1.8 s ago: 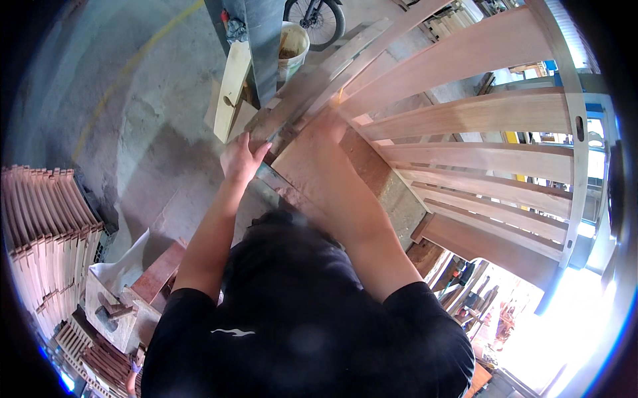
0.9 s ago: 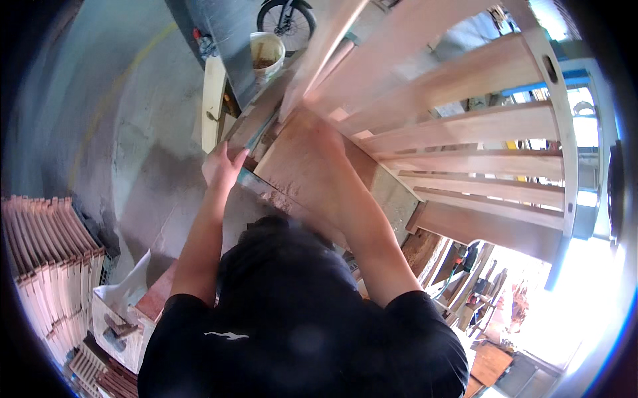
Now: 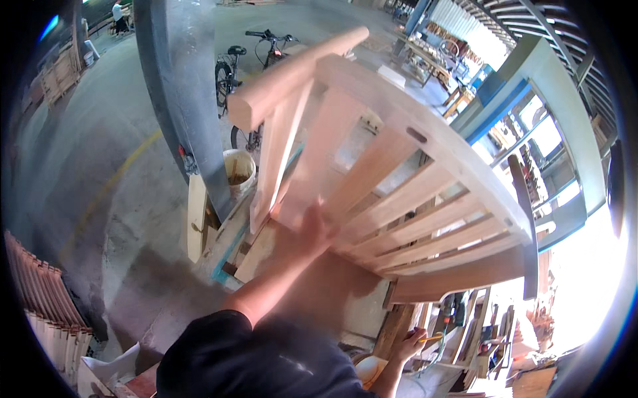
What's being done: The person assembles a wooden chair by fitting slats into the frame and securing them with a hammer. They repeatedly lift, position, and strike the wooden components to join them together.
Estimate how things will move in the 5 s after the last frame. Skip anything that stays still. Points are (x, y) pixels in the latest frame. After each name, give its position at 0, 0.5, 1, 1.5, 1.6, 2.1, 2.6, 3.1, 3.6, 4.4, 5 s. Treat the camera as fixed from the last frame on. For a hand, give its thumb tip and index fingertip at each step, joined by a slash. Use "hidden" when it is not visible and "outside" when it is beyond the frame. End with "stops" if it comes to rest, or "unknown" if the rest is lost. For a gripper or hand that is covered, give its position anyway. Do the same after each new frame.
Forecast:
slatted wooden chair frame: (389, 199) (391, 192) (380, 189) (392, 196) (387, 211) (376, 246) (361, 251) (373, 275) (341, 284) (261, 277) (295, 273)
yellow-handled small brush: (431, 339) (462, 291) (439, 300) (498, 282) (499, 286) (475, 257) (476, 301) (399, 378) (342, 358) (234, 298) (244, 306)
left hand: (338, 223)/(320, 200) (341, 220)/(325, 205) (330, 220)/(314, 208) (359, 202)/(338, 195) (362, 209)/(339, 202) (336, 224)/(329, 220) (318, 217)/(299, 200) (306, 308)/(329, 274) (321, 330)/(334, 302) (210, 242)/(222, 247) (210, 244)/(221, 252)
right hand: (422, 329)/(414, 331) (454, 284)/(459, 289) (430, 291)/(434, 291) (488, 276)/(487, 286) (489, 282)/(488, 294) (467, 273)/(472, 282) (493, 293)/(479, 293) (387, 385)/(382, 381) (329, 372)/(325, 365) (232, 320)/(238, 318) (246, 330)/(249, 327)

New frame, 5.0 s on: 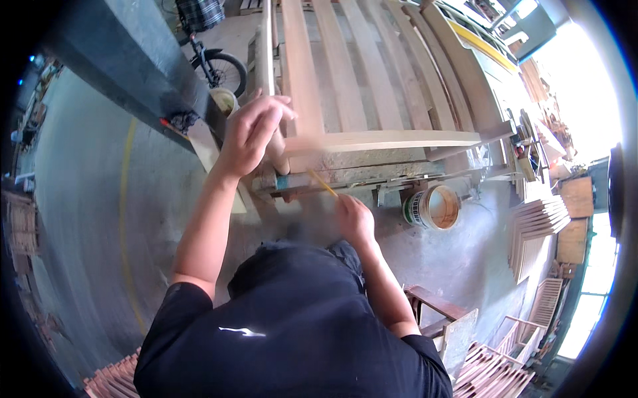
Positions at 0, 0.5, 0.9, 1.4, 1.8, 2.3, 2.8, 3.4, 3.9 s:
slatted wooden chair frame: (369, 80) (373, 77) (372, 71) (396, 9) outside outside stops
yellow-handled small brush: (323, 183) (491, 180) (506, 130) (514, 69) (514, 55) (474, 116) (468, 27) outside outside
left hand: (278, 109)/(289, 115) (263, 150)/(238, 137) (245, 161)/(241, 153) (227, 15)/(237, 34) outside outside outside outside outside
right hand: (340, 203)/(340, 199) (484, 172)/(483, 165) (469, 144)/(458, 145) (505, 67)/(495, 72) (510, 61)/(500, 59) (473, 123)/(472, 126) (464, 41)/(454, 37) outside outside

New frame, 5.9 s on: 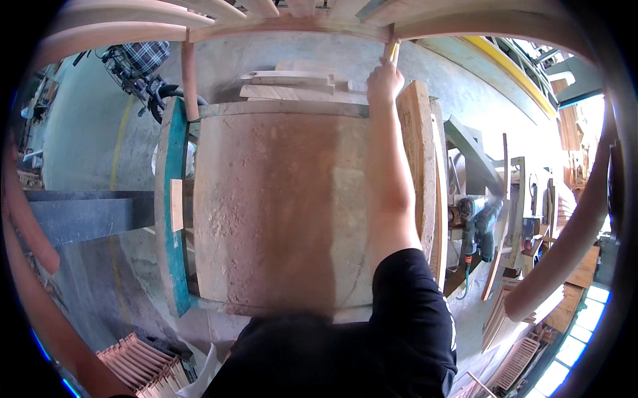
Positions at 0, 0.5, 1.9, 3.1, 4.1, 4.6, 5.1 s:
slatted wooden chair frame: hidden outside (239, 299) (280, 284) (289, 379) outside outside
yellow-handled small brush: (395, 52) (439, 258) hidden hidden hidden hidden hidden
right hand: (386, 62)/(379, 61) (436, 277)/(438, 276) (469, 380)/(467, 342) (437, 341)/(438, 338) (374, 365)/(372, 356) outside outside

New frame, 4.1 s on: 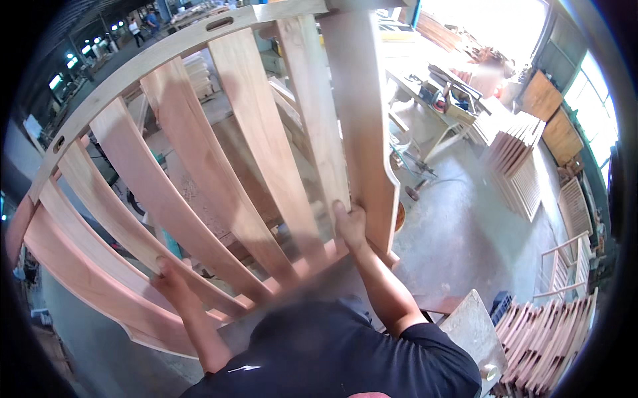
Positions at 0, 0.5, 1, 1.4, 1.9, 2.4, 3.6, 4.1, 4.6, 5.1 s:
slatted wooden chair frame: (219, 174) (394, 173) (518, 158) (545, 178) (561, 203) (567, 223) (540, 277) (538, 271) stops
left hand: (156, 256)/(162, 252) (143, 294)/(133, 244) (494, 91)/(487, 82) (534, 106)/(517, 94) (556, 162)/(550, 163) (562, 198)/(558, 198) (540, 262)/(535, 261) (539, 239)/(535, 240) (529, 204)/(528, 201) (515, 250)/(514, 250)
right hand: (336, 203)/(337, 208) (434, 204)/(421, 204) (521, 209)/(510, 207) (539, 231)/(530, 229) (541, 247)/(534, 247) (552, 260)/(548, 258) (529, 299)/(525, 297) (533, 258)/(531, 262) (498, 211)/(497, 209) (479, 210)/(476, 211)

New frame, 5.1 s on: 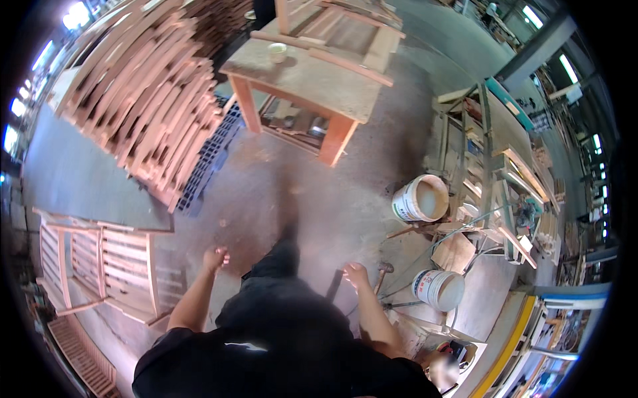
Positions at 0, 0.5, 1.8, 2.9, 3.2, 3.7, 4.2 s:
left hand: (225, 252)/(227, 254) (353, 85)/(349, 85) outside outside outside outside (366, 17)/(368, 21)
right hand: (344, 264)/(342, 265) (438, 158)/(437, 157) outside outside outside outside outside

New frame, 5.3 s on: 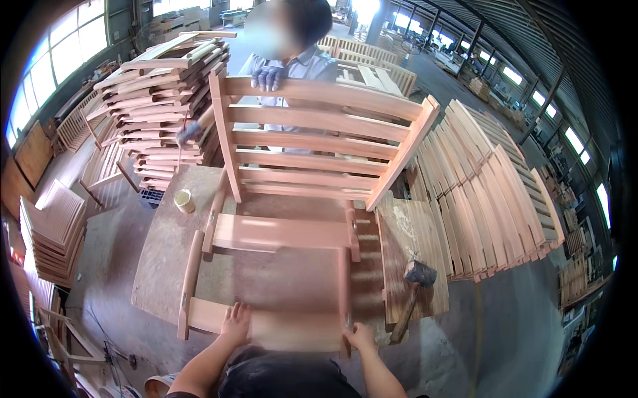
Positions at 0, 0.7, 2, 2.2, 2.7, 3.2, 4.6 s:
left hand: (249, 338)/(248, 308) (251, 333)/(255, 309) (255, 347)/(234, 318) (258, 348)/(234, 317) (261, 346)/(236, 321) stops
right hand: (343, 331)/(353, 327) (340, 350)/(352, 339) (362, 307)/(350, 313) (357, 306)/(350, 314) (347, 305)/(351, 316) (346, 307)/(349, 316) (353, 97)/(370, 91)

